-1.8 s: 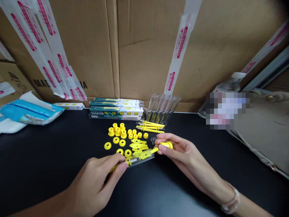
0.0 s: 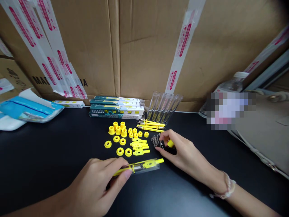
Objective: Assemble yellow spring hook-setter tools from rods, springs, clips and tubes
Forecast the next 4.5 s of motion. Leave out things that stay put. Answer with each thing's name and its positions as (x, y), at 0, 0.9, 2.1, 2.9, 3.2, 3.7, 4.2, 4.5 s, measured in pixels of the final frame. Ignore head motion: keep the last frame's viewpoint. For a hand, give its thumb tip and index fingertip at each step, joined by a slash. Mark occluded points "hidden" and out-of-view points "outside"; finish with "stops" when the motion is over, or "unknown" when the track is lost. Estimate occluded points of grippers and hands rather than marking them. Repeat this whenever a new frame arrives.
yellow rod with metal sleeve and clip: (128, 168) (128, 170) (126, 162) (128, 160) (108, 142) (111, 143) (111, 147) (118, 154)
clear plastic tube: (139, 167) (139, 169) (137, 158) (139, 154) (111, 126) (111, 126) (108, 128) (111, 134)
yellow flanged cap: (171, 143) (159, 139) (128, 125) stops
metal wire hook: hidden hidden hidden hidden hidden (115, 174) (116, 189) (117, 196)
yellow ring: hidden hidden hidden hidden hidden (110, 160) (115, 167) (125, 169)
left hand: (127, 171)/(130, 175) (127, 172)/(131, 175) (127, 166)/(131, 161) (129, 167)/(134, 154) (112, 139)/(119, 143) (115, 137)/(121, 140) (119, 144)/(123, 148) (124, 154)/(131, 153)
right hand: (160, 147)/(161, 142) (163, 140)/(151, 137) (150, 136)/(142, 134) (155, 157)/(152, 143) (138, 171)/(135, 150) (125, 188)/(123, 161) (118, 194)/(126, 157) (120, 187)/(122, 155)

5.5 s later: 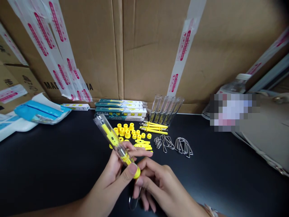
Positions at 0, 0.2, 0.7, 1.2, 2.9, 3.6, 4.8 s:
yellow rod with metal sleeve and clip: (128, 162) (130, 159) (133, 163) (134, 170) (147, 155) (150, 154) (130, 155)
clear plastic tube: (114, 142) (115, 142) (113, 148) (104, 143) (156, 174) (165, 165) (156, 176)
metal wire hook: (134, 201) (144, 201) (152, 201) (150, 207) (164, 195) (170, 198) (147, 184)
yellow ring: (136, 173) (141, 171) (144, 169) (144, 176) hidden (161, 166) (130, 154)
left hand: (133, 159)/(136, 150) (139, 161)/(141, 151) (142, 162)/(143, 160) (137, 158)/(135, 160) (147, 180)/(149, 173) (154, 193)/(150, 165) (135, 150)/(138, 162)
right hand: (133, 175)/(136, 182) (135, 172)/(131, 170) (143, 171)/(137, 187) (142, 176)/(134, 188) (151, 164)/(143, 152) (160, 172)/(152, 177) (172, 155)/(155, 184)

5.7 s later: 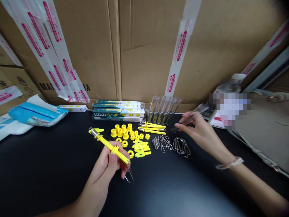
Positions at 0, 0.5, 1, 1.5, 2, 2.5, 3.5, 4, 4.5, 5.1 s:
yellow rod with metal sleeve and clip: (111, 147) (116, 143) (120, 147) (119, 154) (114, 151) (117, 153) (117, 162) (118, 178) (111, 180) (111, 184)
clear plastic tube: (189, 119) (179, 115) (177, 113) (177, 116) stops
metal wire hook: (130, 174) (127, 176) (130, 176) (130, 181) (139, 155) (144, 157) (140, 174) (141, 172) (140, 180) (141, 179)
yellow ring: (115, 150) (123, 153) (130, 160) (134, 162) (133, 157) (131, 158) (135, 165) (128, 173) (123, 176) (124, 180)
left hand: (116, 151)/(122, 153) (124, 152)/(130, 151) (134, 161)/(137, 155) (137, 164)/(141, 153) (138, 159)/(135, 157) (133, 151)/(134, 161) (140, 162)/(140, 166) (150, 200)/(131, 179) (150, 198)/(139, 175) (149, 199)/(136, 186)
right hand: (176, 122)/(184, 118) (171, 124)/(180, 115) (169, 125)/(177, 116) (135, 188)/(135, 163) (138, 166)/(134, 167) (147, 153)/(145, 156) (139, 170)/(137, 159) (145, 156)/(147, 163) (141, 162)/(141, 169) (139, 165)/(143, 173)

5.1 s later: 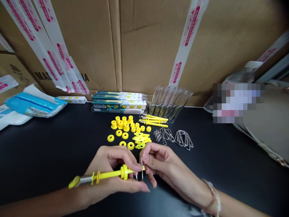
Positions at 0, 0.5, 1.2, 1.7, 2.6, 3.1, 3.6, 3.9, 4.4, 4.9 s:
yellow rod with metal sleeve and clip: (110, 175) (111, 170) (111, 166) (113, 164) (118, 156) (122, 155) (134, 169) (137, 166) (138, 171) (138, 175)
metal wire hook: (141, 171) (140, 174) (139, 178) (139, 181) (145, 166) (149, 163) (137, 175) (141, 173) (141, 178) (138, 181)
yellow ring: (124, 172) (123, 170) (123, 169) (122, 168) (123, 157) (127, 155) hidden hidden hidden hidden
left hand: (149, 191)/(136, 177) (148, 193)/(133, 176) (145, 203)/(131, 174) (141, 201)/(132, 161) (139, 175)/(132, 147) unknown
right hand: (140, 157)/(143, 164) (142, 160)/(145, 167) (142, 163)/(144, 171) (141, 165)/(145, 174) (148, 151)/(151, 159) (152, 147)/(155, 155) (140, 161)/(144, 167) (142, 156)/(146, 165) (139, 159)/(143, 169) (138, 163)/(144, 171)

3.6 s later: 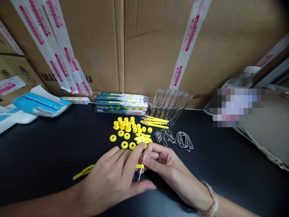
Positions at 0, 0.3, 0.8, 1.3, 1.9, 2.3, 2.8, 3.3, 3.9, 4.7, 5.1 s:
yellow rod with metal sleeve and clip: (137, 166) (139, 164) (140, 169) (140, 172) (139, 174) (138, 174) (98, 165) (138, 173) (131, 172) (131, 172) (133, 174)
metal wire hook: (140, 172) (144, 170) (143, 175) (140, 178) (140, 179) (141, 176) (142, 173) (142, 166) (143, 164) (156, 146) (168, 135)
left hand: (155, 186)/(146, 149) (147, 179)/(140, 177) (150, 182)/(137, 190) (147, 182)/(134, 193) (145, 194)/(134, 190) (142, 183)/(140, 194) (148, 190)/(129, 201) (144, 181)/(135, 183) (141, 178)/(141, 168) (139, 174)/(138, 173) (141, 176)/(140, 177)
right hand: (142, 159)/(146, 165) (144, 154)/(148, 164) (141, 157)/(145, 167) (140, 161)/(146, 169) (140, 161)/(146, 169) (141, 164)/(148, 172) (140, 159)/(144, 166) (143, 151)/(143, 160) (144, 150)/(141, 156) (156, 143)/(153, 136) (165, 130)/(169, 127)

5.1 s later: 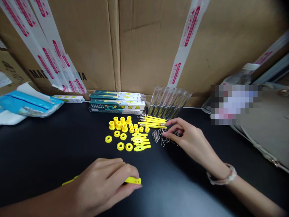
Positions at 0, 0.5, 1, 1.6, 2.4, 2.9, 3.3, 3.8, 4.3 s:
yellow rod with metal sleeve and clip: (129, 180) (130, 182) (132, 182) (123, 175) (114, 155) (113, 151) (113, 149) (131, 167) (122, 162)
yellow ring: (121, 146) (121, 146) (121, 146) (120, 146) (118, 144) (119, 141) stops
yellow ring: (129, 147) (129, 147) (129, 147) (130, 147) (126, 143) (126, 142) (125, 142) hidden hidden
left hand: (137, 182)/(136, 182) (138, 185)/(135, 184) (136, 180)/(134, 181) (131, 161)/(135, 153) (119, 150)/(115, 138) (116, 143)/(115, 137) (117, 142)/(111, 141) (125, 162)/(136, 162) (122, 160)/(131, 157)
right hand: (162, 130)/(167, 126) (161, 142)/(164, 130) (160, 138)/(162, 131) (147, 152)/(140, 142) (136, 167)/(129, 148) (134, 166)/(127, 148) (134, 167)/(126, 150) (132, 182)/(133, 170) (135, 169)/(126, 156)

